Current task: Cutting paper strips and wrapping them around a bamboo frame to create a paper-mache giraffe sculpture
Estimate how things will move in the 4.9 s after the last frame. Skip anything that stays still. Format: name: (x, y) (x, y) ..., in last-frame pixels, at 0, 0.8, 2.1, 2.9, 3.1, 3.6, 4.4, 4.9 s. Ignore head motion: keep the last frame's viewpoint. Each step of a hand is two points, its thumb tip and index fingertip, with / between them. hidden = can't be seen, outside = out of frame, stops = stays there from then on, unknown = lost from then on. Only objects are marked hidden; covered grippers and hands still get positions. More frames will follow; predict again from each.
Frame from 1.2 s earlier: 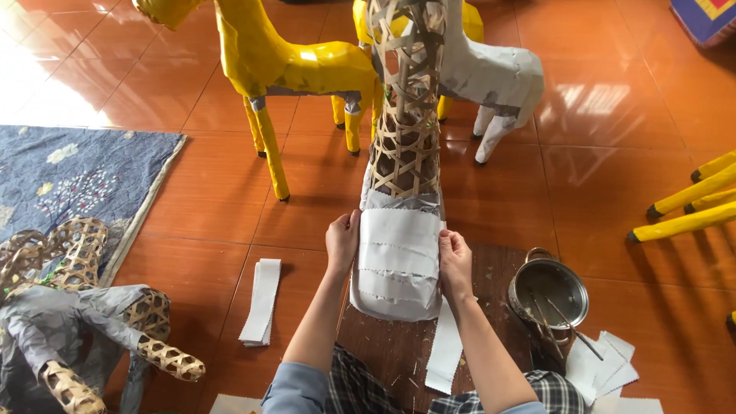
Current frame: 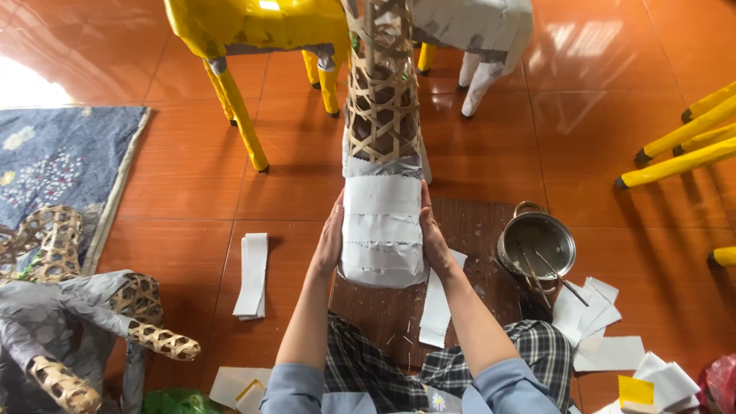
thin glue brush: (532, 275) (533, 263) (450, 263) (457, 319) (453, 266) (456, 255) (537, 262) (533, 275)
left hand: (338, 206)/(349, 186) (389, 304)/(391, 303) (426, 319)/(434, 305) (430, 331)/(430, 307) (433, 340)/(429, 309) (436, 343)/(429, 310) (433, 329)/(428, 322) (420, 306)/(420, 305)
right hand: (428, 209)/(425, 184) (532, 292)/(532, 272) (468, 305)/(461, 284) (470, 353)/(466, 336) (462, 301)/(463, 283) (466, 288)/(462, 275) (539, 297)/(538, 283) (450, 303)/(451, 296)

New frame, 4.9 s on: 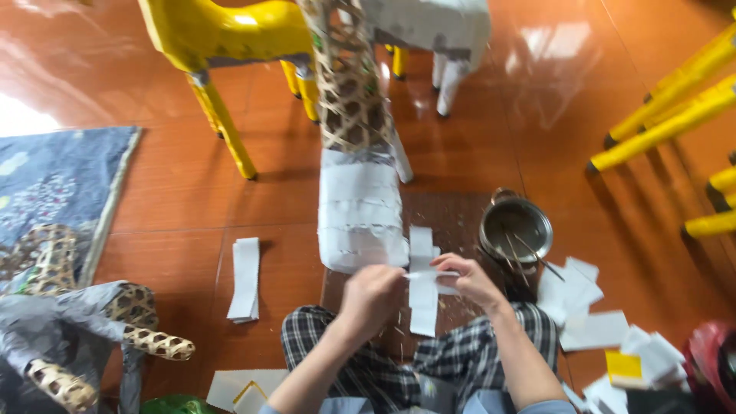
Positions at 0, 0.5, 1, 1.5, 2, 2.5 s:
bamboo giraffe frame partly wrapped in white paper: (357, 145) (357, 145) (356, 137) (357, 135) (361, 134) (336, 140)
white paper strip: (425, 276) (354, 162) (359, 164) (359, 162) (360, 159) (340, 163)
left hand: (403, 283)/(402, 281) (297, 162)/(302, 165) (316, 157)/(325, 166) (312, 164)/(312, 152) (319, 163)/(326, 161) (293, 247)/(302, 246)
right hand: (435, 283)/(436, 277) (401, 152)/(396, 156) (396, 149)/(393, 149) (408, 154)/(407, 140) (400, 170)/(395, 149) (426, 269)/(422, 260)

